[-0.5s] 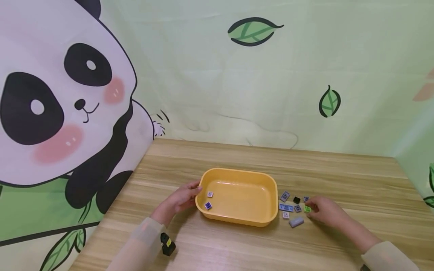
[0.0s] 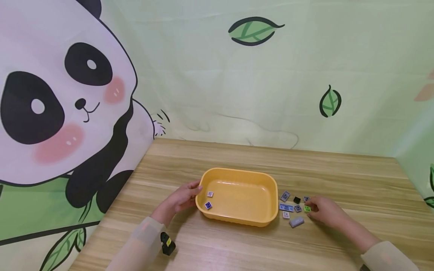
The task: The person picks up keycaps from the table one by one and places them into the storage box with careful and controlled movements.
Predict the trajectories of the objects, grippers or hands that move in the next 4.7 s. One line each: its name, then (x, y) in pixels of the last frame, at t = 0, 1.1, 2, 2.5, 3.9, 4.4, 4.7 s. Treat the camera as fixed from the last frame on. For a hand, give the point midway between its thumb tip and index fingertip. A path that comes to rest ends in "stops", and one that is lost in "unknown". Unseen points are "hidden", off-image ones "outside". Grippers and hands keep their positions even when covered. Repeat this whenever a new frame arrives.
green keycap: (307, 209) (312, 203) (307, 192) (289, 183) (259, 168) (248, 167) (242, 168)
right hand: (297, 205) (302, 198) (296, 188) (280, 182) (252, 167) (243, 166) (238, 167)

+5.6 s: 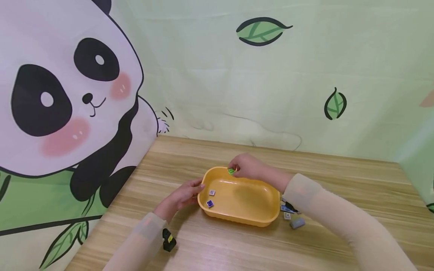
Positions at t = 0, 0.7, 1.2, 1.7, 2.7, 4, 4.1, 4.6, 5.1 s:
green keycap: (231, 172) (222, 177) (219, 180) (216, 183) (217, 186) stops
right hand: (227, 170) (219, 175) (216, 178) (215, 180) (216, 183) (231, 160) (239, 156) (281, 157) (304, 168)

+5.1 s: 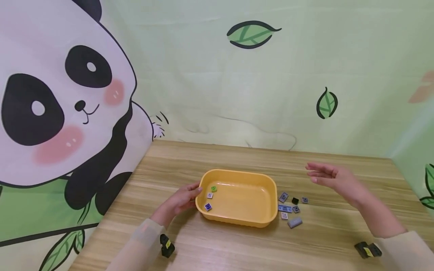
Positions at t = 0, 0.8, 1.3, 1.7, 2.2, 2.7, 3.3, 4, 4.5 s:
gray-blue keycap: (304, 200) (304, 200) (304, 200) (304, 200) (306, 197) (305, 188) (306, 178) (307, 170) (302, 163)
right hand: (298, 168) (297, 191) (296, 194) (296, 194) (297, 193) (296, 185) (296, 175) (297, 168) (292, 162)

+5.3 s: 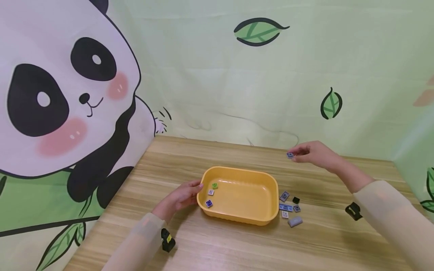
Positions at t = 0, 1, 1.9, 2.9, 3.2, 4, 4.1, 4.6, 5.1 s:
gray-blue keycap: (290, 155) (255, 151) (231, 161) (217, 181) (217, 185) (221, 195) stops
right hand: (282, 155) (250, 151) (228, 161) (216, 179) (215, 181) (220, 191) (220, 191) (221, 190) (223, 179)

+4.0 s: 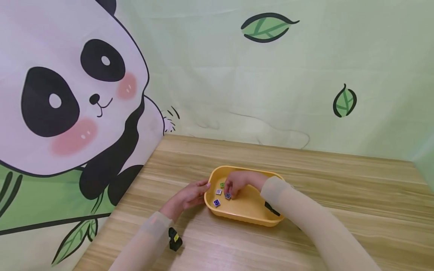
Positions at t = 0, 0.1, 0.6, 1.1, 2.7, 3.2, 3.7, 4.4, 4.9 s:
right hand: (227, 191) (227, 191) (228, 190) (230, 179) (273, 157) (291, 167) (297, 177) (300, 190) (300, 194)

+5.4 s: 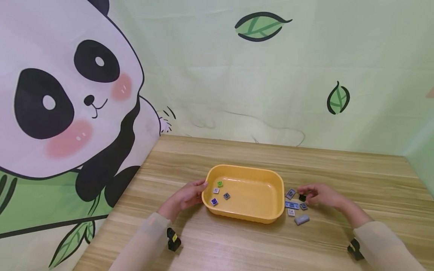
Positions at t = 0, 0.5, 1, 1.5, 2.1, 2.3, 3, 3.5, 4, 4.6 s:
black keycap: (302, 198) (302, 198) (301, 199) (302, 197) (306, 192) (307, 188) (298, 167) (279, 155) (261, 148) (242, 152)
right hand: (293, 193) (293, 194) (292, 195) (293, 194) (296, 189) (297, 185) (288, 166) (272, 155) (256, 148) (239, 152)

